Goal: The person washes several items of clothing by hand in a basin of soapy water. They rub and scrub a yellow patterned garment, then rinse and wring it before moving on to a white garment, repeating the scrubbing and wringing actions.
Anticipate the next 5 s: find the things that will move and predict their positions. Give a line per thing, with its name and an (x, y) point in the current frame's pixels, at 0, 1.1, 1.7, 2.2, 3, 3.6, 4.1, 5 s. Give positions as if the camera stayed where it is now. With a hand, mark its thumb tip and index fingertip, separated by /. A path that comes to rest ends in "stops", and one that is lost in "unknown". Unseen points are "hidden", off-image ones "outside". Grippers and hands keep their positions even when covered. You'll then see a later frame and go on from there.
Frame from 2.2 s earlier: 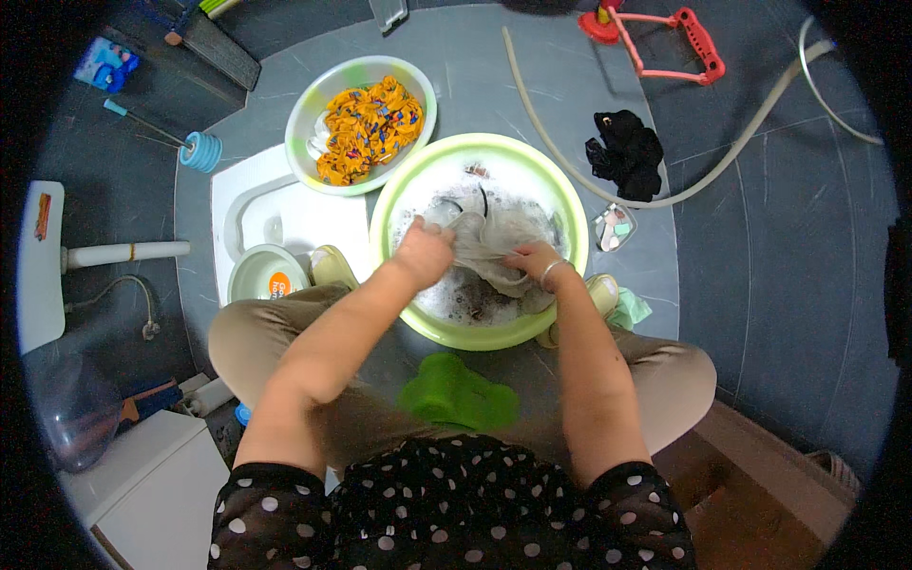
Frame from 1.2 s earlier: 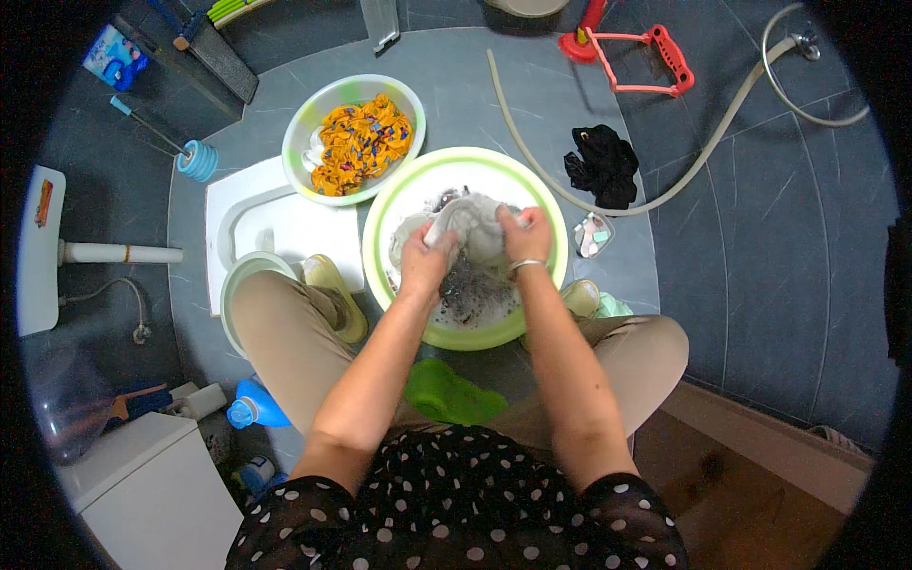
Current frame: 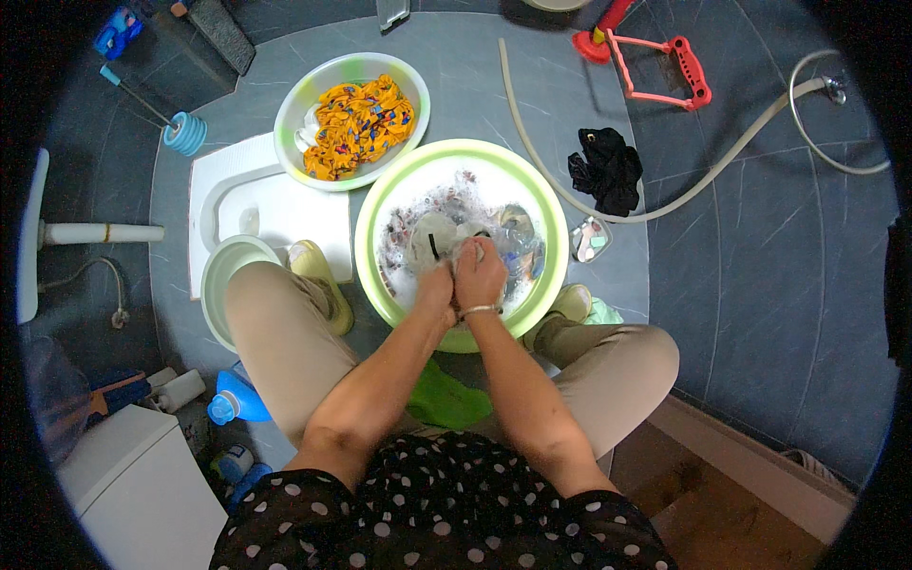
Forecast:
light grey shorts with black drawstring: (439, 242) (439, 241) (446, 242) (462, 265) (464, 255) (470, 270) (475, 250) (447, 267)
left hand: (450, 253)/(465, 253) (448, 283)/(455, 254) (453, 267)/(444, 248) (431, 221)/(472, 235) (449, 240)/(464, 246) (452, 237)/(479, 246) (458, 248)/(466, 245) (436, 240)/(451, 245)
right hand: (464, 246)/(466, 242) (466, 254)/(481, 236) (481, 236)/(483, 233) (433, 314)/(422, 297) (485, 243)/(493, 239) (417, 318)/(412, 298) (494, 241)/(510, 236) (464, 247)/(476, 238)

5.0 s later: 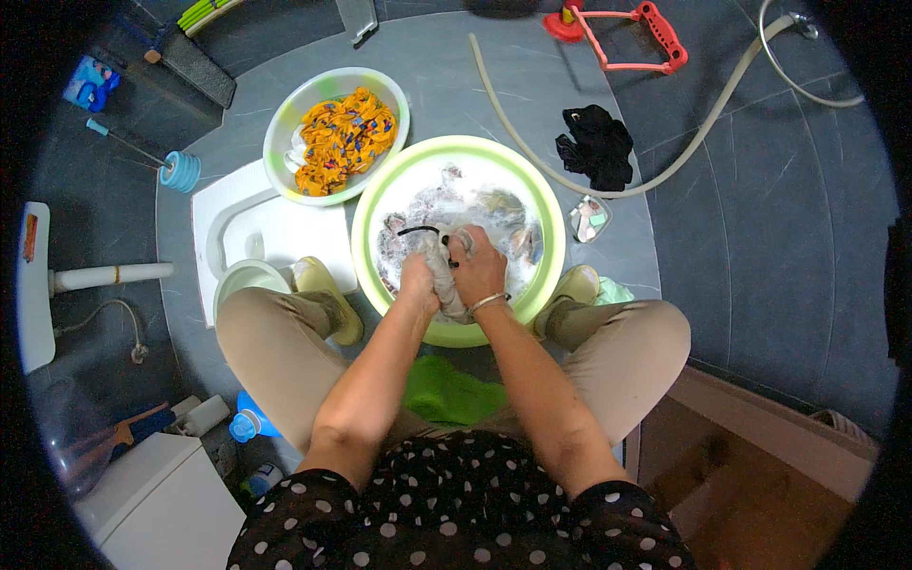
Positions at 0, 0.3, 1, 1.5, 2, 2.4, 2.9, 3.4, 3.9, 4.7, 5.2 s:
light grey shorts with black drawstring: (440, 264) (456, 254) (463, 245) (454, 242) (447, 253) (441, 232) (435, 239) (441, 240) (432, 236) (462, 226) (473, 221)
left hand: (427, 239)/(443, 242) (440, 239)/(438, 231) (466, 271)/(481, 231) (410, 248)/(427, 206) (406, 256)/(388, 239) (451, 248)/(459, 254) (435, 244)/(436, 238) (444, 232)/(445, 236) (427, 233)/(445, 236) (447, 239)/(451, 226) (425, 216)/(424, 203)
right hand: (452, 241)/(464, 231) (489, 231)/(502, 226) (505, 240)/(497, 237) (521, 223)/(507, 213) (473, 252)/(486, 237) (439, 258)/(441, 229) (434, 260)/(448, 245) (454, 259)/(461, 241) (429, 261)/(436, 250) (496, 231)/(487, 216) (528, 204)/(537, 187)

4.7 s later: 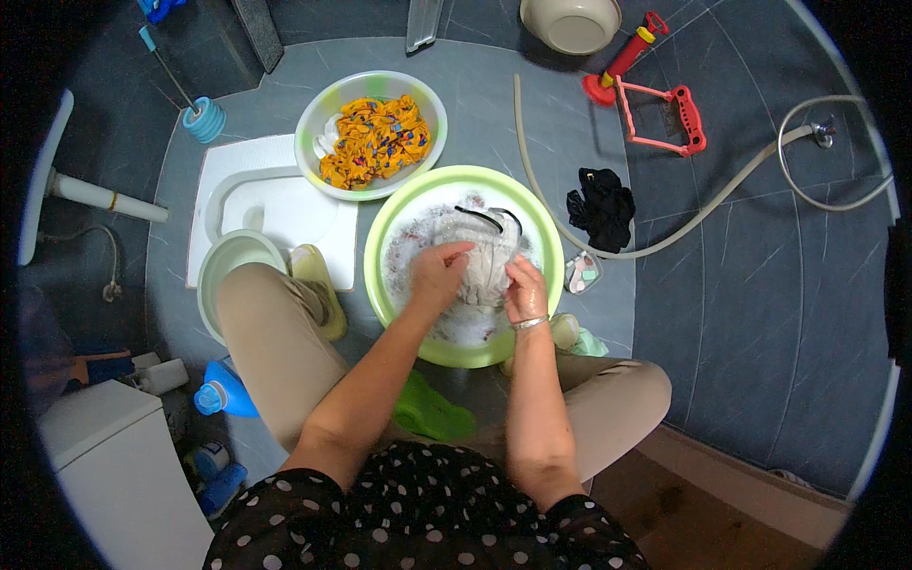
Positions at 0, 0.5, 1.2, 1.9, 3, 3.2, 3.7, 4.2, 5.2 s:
light grey shorts with black drawstring: (480, 254) (495, 251) (500, 266) (447, 262) (459, 275) (454, 278) (454, 277) (448, 279) (453, 289)
left hand: (466, 262)/(471, 251) (453, 235)/(454, 224) (462, 240)/(464, 239) (420, 269)/(412, 244) (435, 250)/(460, 262) (441, 262)/(459, 266) (452, 271)/(463, 286) (433, 261)/(451, 267) (442, 267)/(463, 275)
right hand: (509, 266)/(503, 250) (547, 248)/(557, 235) (576, 254)/(581, 242) (462, 277)/(479, 251) (447, 312)/(470, 263) (437, 307)/(465, 268) (468, 269)/(480, 272) (410, 315)/(422, 301) (416, 330)/(421, 310)

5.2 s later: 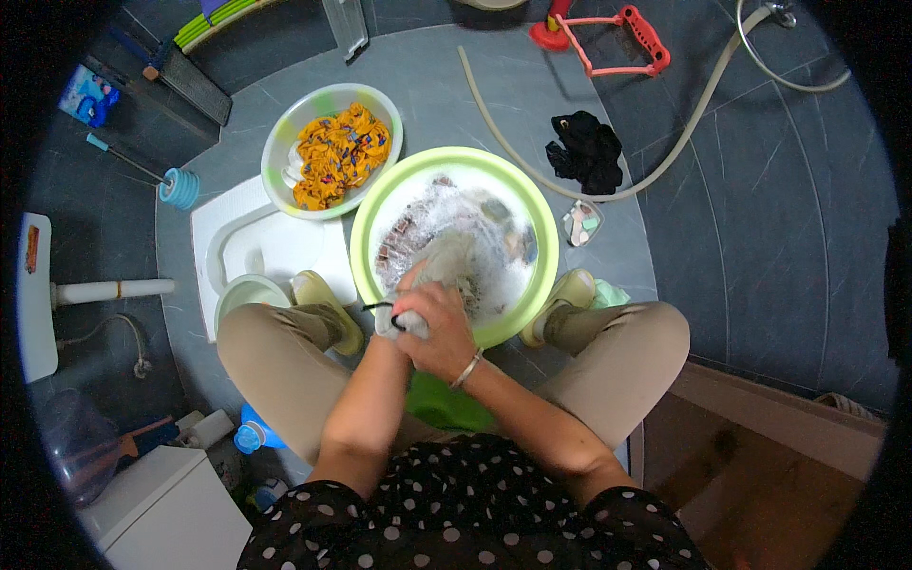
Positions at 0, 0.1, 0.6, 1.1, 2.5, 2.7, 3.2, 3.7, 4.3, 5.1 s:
light grey shorts with black drawstring: (437, 276) (427, 279) (441, 270) (429, 270) (443, 272) (465, 265) (447, 255) (443, 257) (441, 258) (443, 267)
left hand: (426, 257)/(449, 259) (423, 259)/(443, 260) (418, 264)/(419, 253) (439, 283)/(423, 266) (408, 256)/(405, 253) (444, 269)/(442, 267) (425, 253)/(457, 253) (433, 268)/(445, 266) (436, 274)/(440, 271) (424, 255)/(445, 264)
right hand: (404, 328)/(404, 307) (405, 309)/(412, 291) (478, 244)/(490, 241) (452, 289)/(455, 272) (453, 267)/(453, 249) (485, 248)/(496, 236) (432, 319)/(432, 294) (458, 258)/(462, 256) (429, 271)/(438, 278) (417, 308)/(420, 299)

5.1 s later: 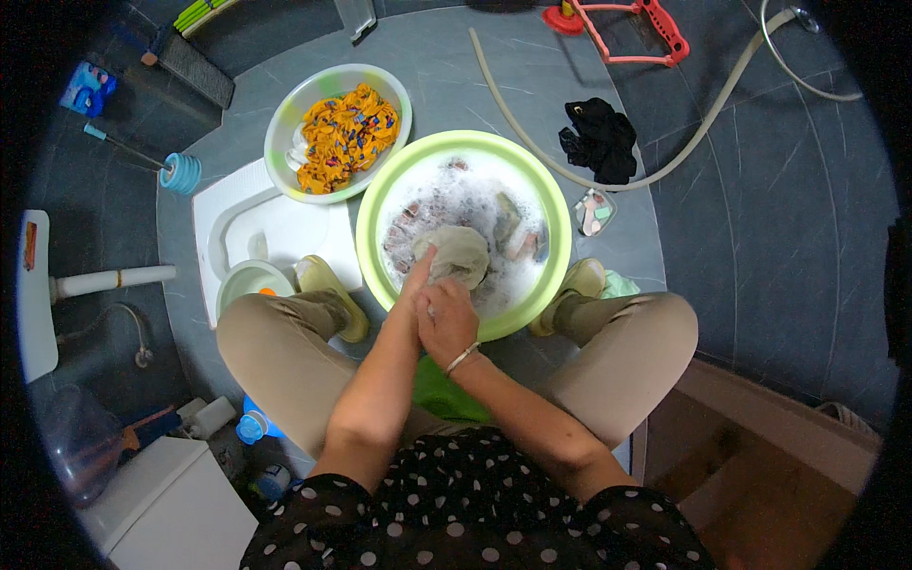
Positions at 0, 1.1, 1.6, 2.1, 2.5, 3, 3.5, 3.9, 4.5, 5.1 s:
light grey shorts with black drawstring: (453, 255) (440, 246) (447, 251) (435, 232) (432, 234) (443, 231) (441, 241) (444, 244) (443, 229) (467, 243)
left hand: (434, 243)/(455, 251) (474, 264)/(470, 265) (432, 219)/(471, 229) (437, 238)/(453, 242) (428, 235)/(458, 244) (429, 242)/(444, 242) (410, 227)/(450, 236) (426, 250)/(444, 247) (417, 224)/(428, 235) (457, 217)/(449, 197)
right hand: (426, 298)/(429, 288) (474, 261)/(486, 244) (427, 292)/(429, 265) (460, 235)/(463, 236) (424, 272)/(431, 270) (432, 247)/(442, 255) (424, 285)/(430, 259) (429, 263)/(434, 264) (469, 242)/(473, 241) (511, 239)/(498, 244)

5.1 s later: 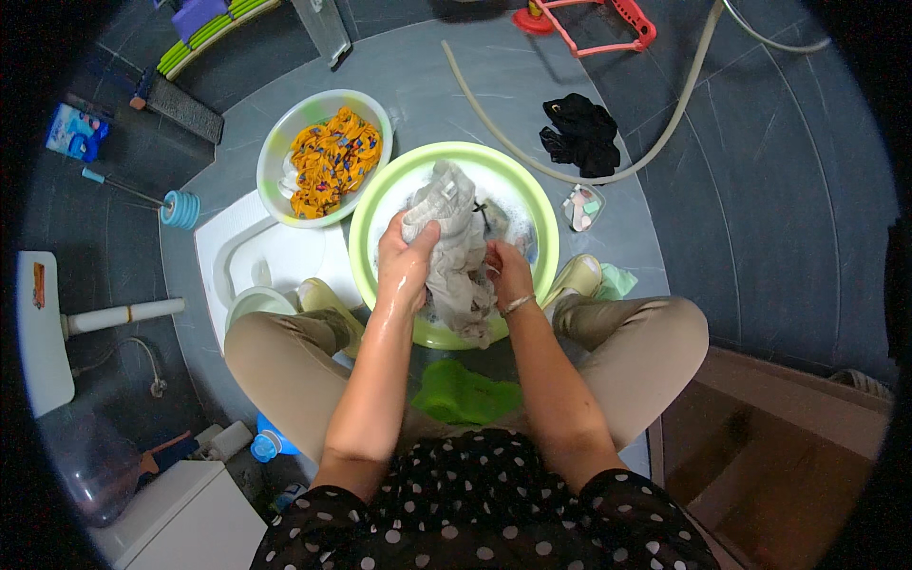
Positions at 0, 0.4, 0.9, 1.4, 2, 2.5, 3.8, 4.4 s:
light grey shorts with black drawstring: (452, 251) (441, 237) (431, 261) (417, 254) (435, 249) (440, 249) (436, 267) (449, 268)
left hand: (434, 226)/(427, 209) (396, 236)/(394, 218) (420, 279)/(413, 260) (434, 251)/(459, 251) (431, 258)/(445, 253) (417, 240)/(452, 247) (404, 241)/(439, 240) (421, 254)/(436, 257)
right hand: (497, 243)/(484, 248) (503, 234)/(514, 222) (467, 275)/(464, 258) (440, 265)/(454, 240) (435, 254)/(443, 251) (420, 276)/(425, 271) (397, 320)/(396, 306) (459, 238)/(460, 223)

